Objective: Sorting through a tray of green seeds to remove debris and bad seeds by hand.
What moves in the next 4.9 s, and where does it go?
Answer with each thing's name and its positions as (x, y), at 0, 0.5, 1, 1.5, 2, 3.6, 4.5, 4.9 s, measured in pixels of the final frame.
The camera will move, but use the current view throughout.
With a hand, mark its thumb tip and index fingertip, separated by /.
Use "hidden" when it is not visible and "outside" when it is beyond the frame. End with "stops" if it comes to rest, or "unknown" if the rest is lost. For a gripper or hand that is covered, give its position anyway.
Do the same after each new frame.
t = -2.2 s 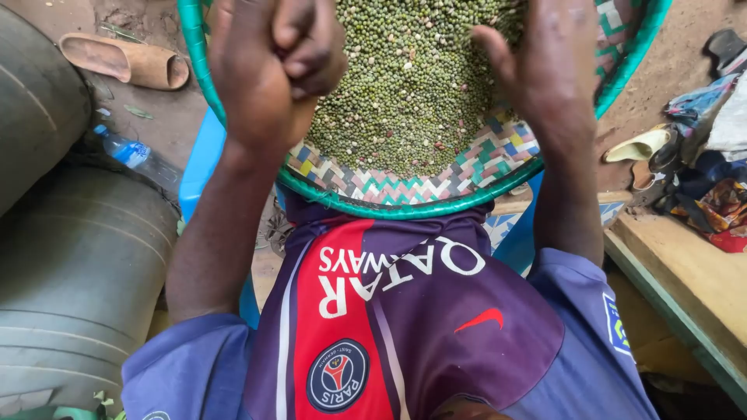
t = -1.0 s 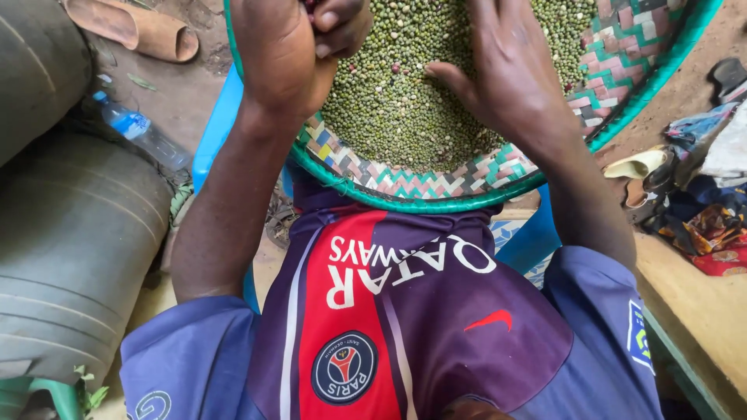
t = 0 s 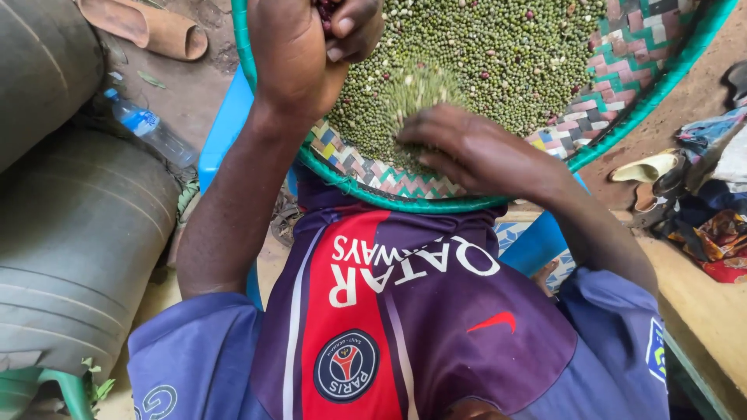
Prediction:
handful of dark red beans: (327, 12) (326, 13) (329, 17) (332, 24) (336, 25) hidden (412, 61) hidden
left hand: outside/(331, 18) outside/(330, 24) outside/(333, 19) outside/(342, 24) outside/(346, 27) outside/(374, 42) (473, 33)/(408, 72) (443, 13)/(409, 72)

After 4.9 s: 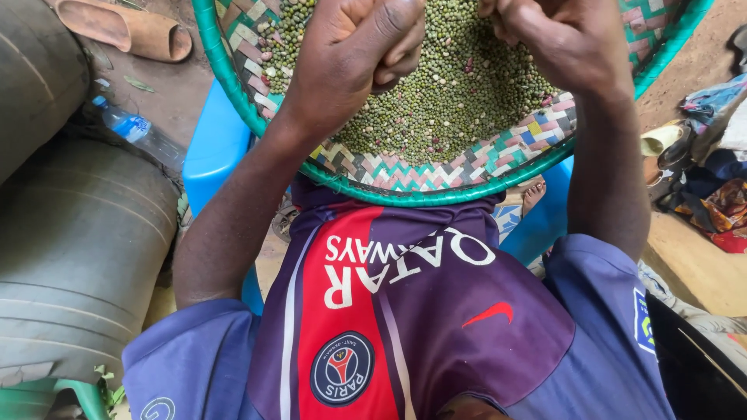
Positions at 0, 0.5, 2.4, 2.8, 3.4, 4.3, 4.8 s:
handful of dark red beans: hidden hidden (340, 42) (339, 38) (359, 33) (387, 25) (356, 11)
left hand: outside/(389, 64) outside/(382, 62) outside/(351, 38) outside/(352, 38) outside/(369, 28) outside/(429, 31) outside/(362, 25)
right hand: (505, 2)/(496, 24) (459, 71)/(473, 61) unknown

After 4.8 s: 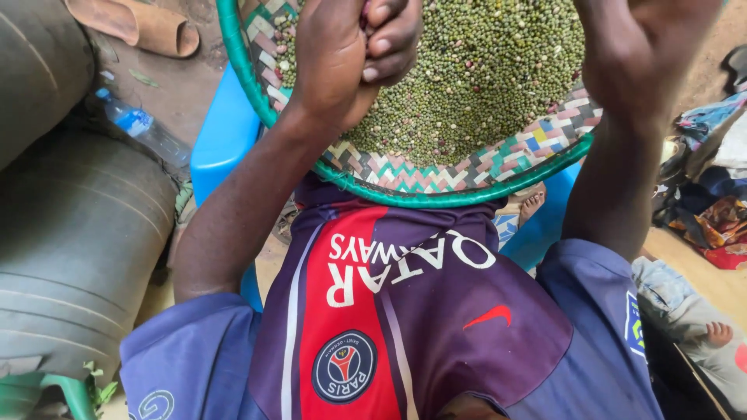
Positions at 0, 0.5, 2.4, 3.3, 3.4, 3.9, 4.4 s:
handful of dark red beans: (366, 12) (341, 20) hidden hidden hidden hidden hidden
left hand: outside/(372, 26) outside/(347, 22) outside/(318, 15) outside/(325, 15) stops

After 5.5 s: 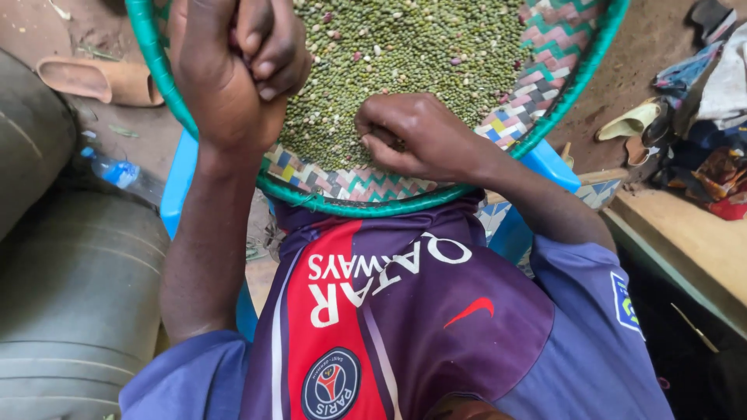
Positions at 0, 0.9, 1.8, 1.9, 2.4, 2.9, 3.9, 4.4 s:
handful of dark red beans: (235, 40) (291, 69) (276, 60) (270, 60) (270, 61) (272, 61) (279, 59) (281, 61)
left hand: outside/(250, 47) (304, 5)/(302, 61) (275, 8)/(284, 56) (271, 7)/(277, 58) (278, 13)/(278, 58) (281, 14)/(281, 58) (291, 19)/(287, 61) (295, 22)/(290, 61)
right hand: (371, 133)/(370, 135) (467, 24)/(464, 23) (446, 64)/(454, 61) (455, 63)/(465, 63) (425, 102)/(435, 96) (429, 115)/(428, 111) (404, 124)/(409, 118) (417, 120)/(419, 122)

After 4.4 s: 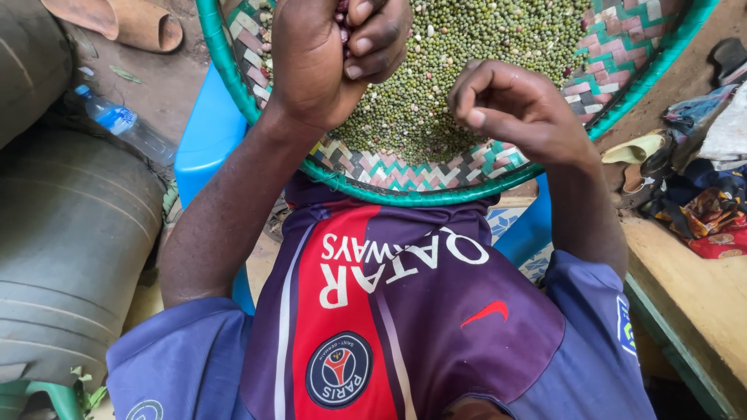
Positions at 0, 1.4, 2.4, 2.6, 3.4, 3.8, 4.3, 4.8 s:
handful of dark red beans: (342, 23) (269, 1) outside outside (312, 23) (366, 50) (421, 77) (465, 98)
left hand: outside/(351, 26) outside/(273, 3) outside outside outside (429, 22)/(424, 48) outside/(417, 32) (491, 63)/(477, 111)
right hand: (461, 113)/(462, 115) (416, 41)/(415, 35) outside (391, 8)/(417, 5) unknown

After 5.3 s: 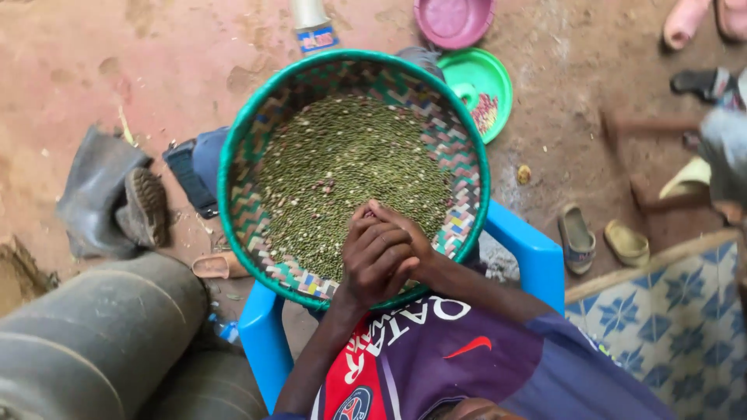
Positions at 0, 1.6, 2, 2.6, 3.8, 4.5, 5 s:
left hand: (416, 259)/(412, 249) (365, 181)/(359, 175) (363, 193)/(356, 169) (369, 238)/(345, 185) (346, 200)/(342, 186) (384, 216)/(362, 179) (351, 197)/(354, 182)
right hand: (374, 203)/(362, 215) (487, 152)/(486, 144) (582, 124)/(571, 143) (434, 222)/(403, 172) (392, 180)/(371, 150) (398, 215)/(373, 182) (381, 210)/(366, 187)

